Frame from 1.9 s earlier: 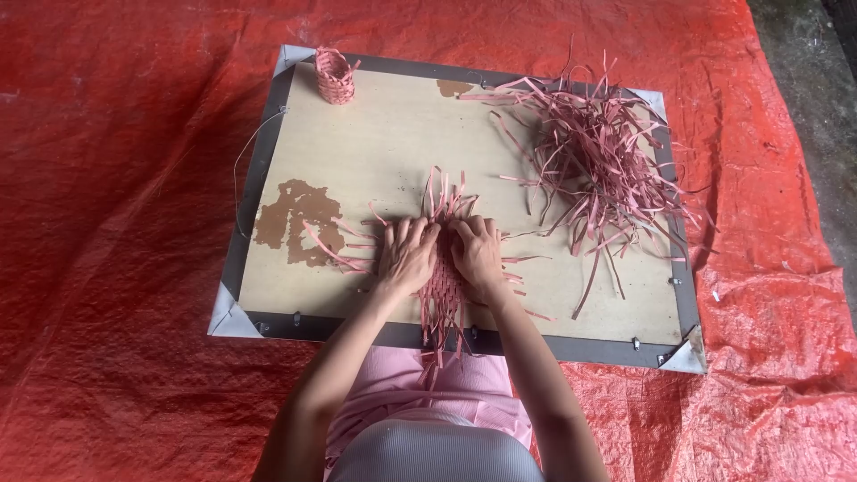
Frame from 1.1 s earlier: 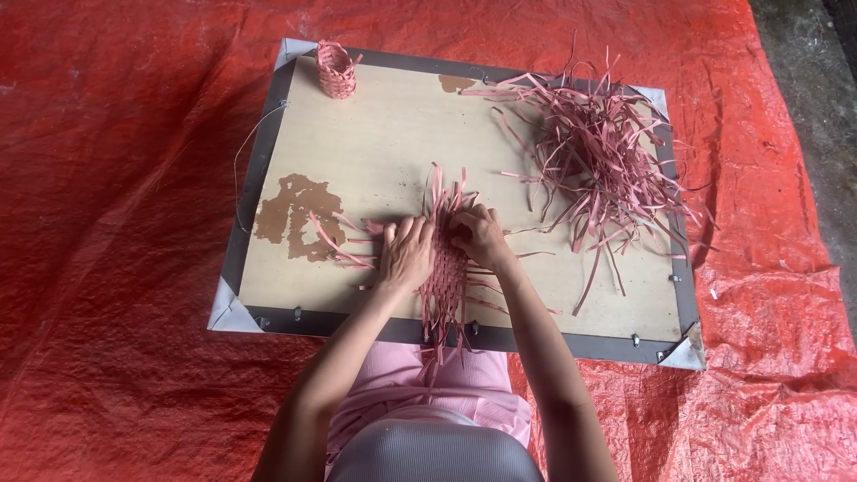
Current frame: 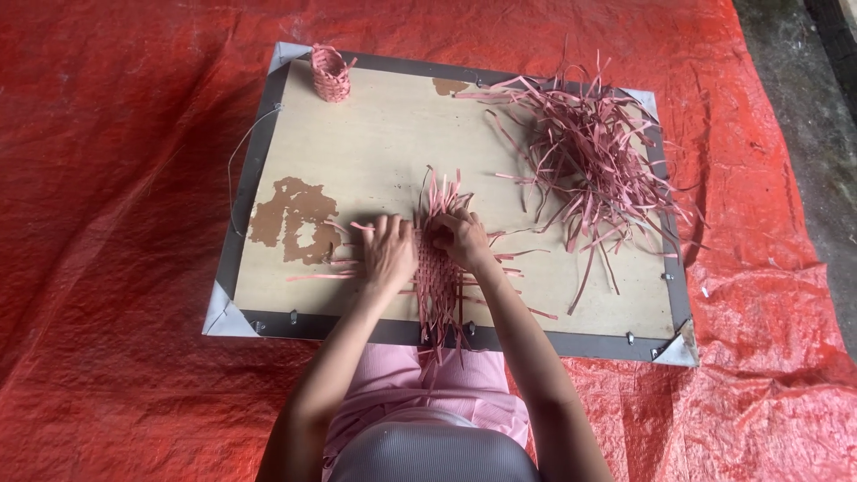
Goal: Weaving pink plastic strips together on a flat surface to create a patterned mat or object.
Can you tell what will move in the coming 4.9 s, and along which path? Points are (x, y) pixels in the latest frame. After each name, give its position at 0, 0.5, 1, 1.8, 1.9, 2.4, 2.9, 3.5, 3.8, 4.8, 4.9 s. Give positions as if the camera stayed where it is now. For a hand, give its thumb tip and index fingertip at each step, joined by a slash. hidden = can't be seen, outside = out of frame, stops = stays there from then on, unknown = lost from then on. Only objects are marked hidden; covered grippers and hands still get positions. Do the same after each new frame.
left hand: (405, 240)/(408, 228) (413, 239)/(416, 228) (409, 257)/(407, 257) (414, 260)/(414, 268) (414, 258)/(419, 259) (411, 254)/(417, 248) (409, 271)/(414, 269) (411, 271)/(416, 263) (401, 257)/(411, 239) (418, 248)/(417, 239) (418, 248)/(417, 239)
right hand: (435, 243)/(434, 227) (434, 242)/(435, 225) (435, 244)/(434, 226) (437, 244)/(436, 227) (437, 243)/(436, 226) (436, 244)/(436, 226) (437, 243)/(436, 225) (437, 243)/(435, 226) (438, 244)/(436, 225) (456, 266)/(455, 245) (458, 266)/(457, 245)

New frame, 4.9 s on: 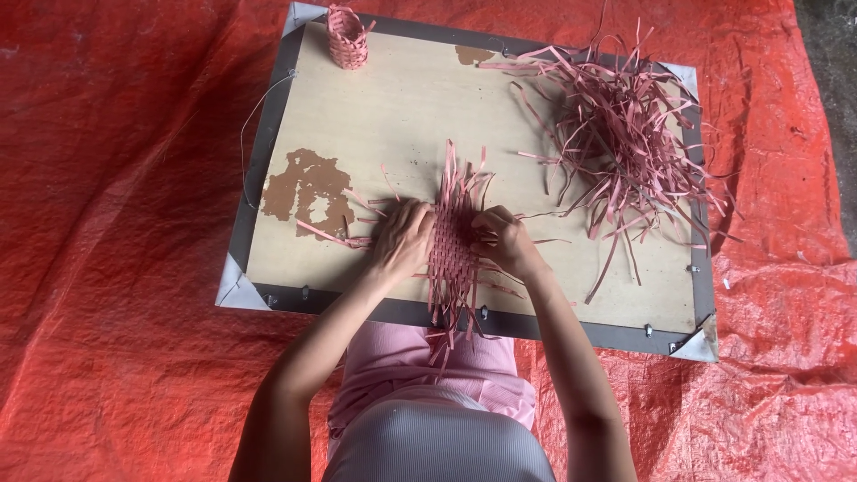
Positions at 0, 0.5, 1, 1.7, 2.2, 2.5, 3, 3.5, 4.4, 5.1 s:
left hand: (432, 227)/(432, 218) (433, 231)/(434, 217) (446, 242)/(433, 218) (450, 256)/(436, 220) (449, 257)/(435, 223) (449, 256)/(436, 225) (449, 256)/(438, 223) (446, 244)/(438, 224) (441, 238)/(452, 229) (451, 238)/(452, 228)
right hand: (473, 248)/(473, 226) (480, 248)/(477, 233) (476, 244)/(470, 227) (459, 252)/(455, 223) (459, 254)/(454, 223) (458, 254)/(454, 223) (457, 254)/(453, 223) (456, 254)/(455, 222) (462, 254)/(467, 227) (459, 258)/(464, 226)

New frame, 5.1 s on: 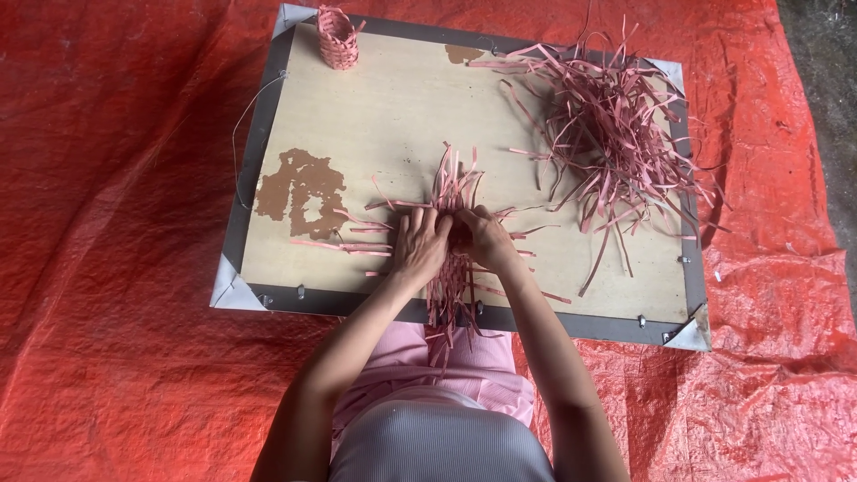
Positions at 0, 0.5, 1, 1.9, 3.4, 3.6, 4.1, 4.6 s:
left hand: (445, 235)/(446, 225) (444, 233)/(447, 226) (440, 232)/(441, 223) (439, 234)/(442, 219) (438, 238)/(441, 218) (439, 236)/(442, 219) (441, 238)/(443, 220) (437, 237)/(430, 219)
right hand: (453, 254)/(457, 223) (458, 252)/(468, 225) (467, 242)/(473, 221) (476, 245)/(472, 227) (461, 242)/(455, 215) (455, 251)/(454, 214) stops

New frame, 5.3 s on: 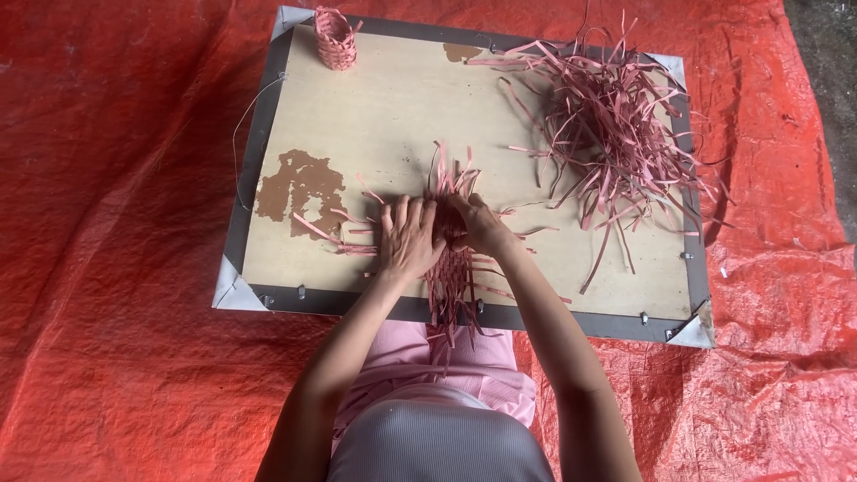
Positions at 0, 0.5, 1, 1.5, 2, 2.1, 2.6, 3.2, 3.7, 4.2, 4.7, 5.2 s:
left hand: (437, 238)/(432, 206) (436, 238)/(437, 209) (442, 237)/(438, 212) (442, 238)/(439, 215) (423, 222)/(432, 213) (424, 222)/(433, 212) (418, 224)/(432, 211) (422, 225)/(424, 218) (427, 233)/(438, 229) (424, 289)/(423, 263) stops
right hand: (455, 255)/(449, 203) (456, 254)/(454, 205) (454, 255)/(453, 211) (453, 255)/(454, 214) (453, 254)/(451, 210) (453, 254)/(450, 211) (455, 253)/(446, 205) (455, 254)/(444, 211) (452, 252)/(440, 210) (463, 276)/(452, 249) (473, 295)/(474, 281) (463, 290)/(463, 277)

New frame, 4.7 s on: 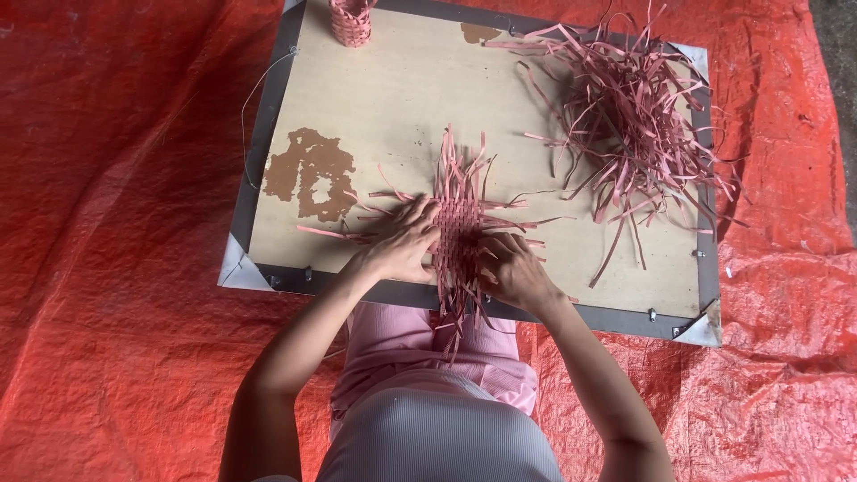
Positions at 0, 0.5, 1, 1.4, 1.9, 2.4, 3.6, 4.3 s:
left hand: (427, 275)/(430, 247) (429, 274)/(431, 241) (427, 274)/(423, 260) (428, 267)/(424, 262) (429, 269)/(425, 262) (436, 266)/(428, 259) (441, 260)/(439, 241) (430, 267)/(430, 248)
right hand: (481, 282)/(483, 268) (471, 276)/(472, 264) (485, 279)/(491, 272) (475, 267)/(487, 265) (473, 280)/(482, 266) (463, 276)/(468, 259) (471, 261)/(473, 258) (477, 260)/(480, 257)

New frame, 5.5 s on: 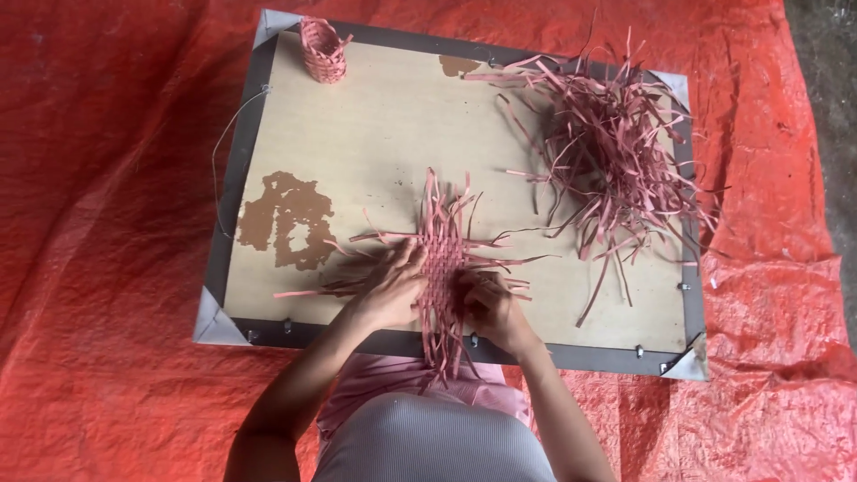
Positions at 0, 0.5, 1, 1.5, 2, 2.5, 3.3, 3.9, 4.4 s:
pink woven strip mat: (442, 273) (440, 274) (433, 276) (432, 257) (437, 264) stops
left hand: (413, 310)/(411, 295) (412, 309)/(412, 294) (403, 280)/(424, 257) (375, 258)/(376, 253) (415, 245)/(421, 233) (412, 247)/(420, 235) (414, 251)/(433, 231) stops
right hand: (463, 311)/(462, 300) (462, 307)/(457, 302) (503, 274)/(499, 266) (494, 286)/(489, 279) (435, 249)/(438, 235) (426, 255)/(435, 238) (457, 245)/(471, 213) (530, 245)/(531, 243) (578, 230)/(584, 239)

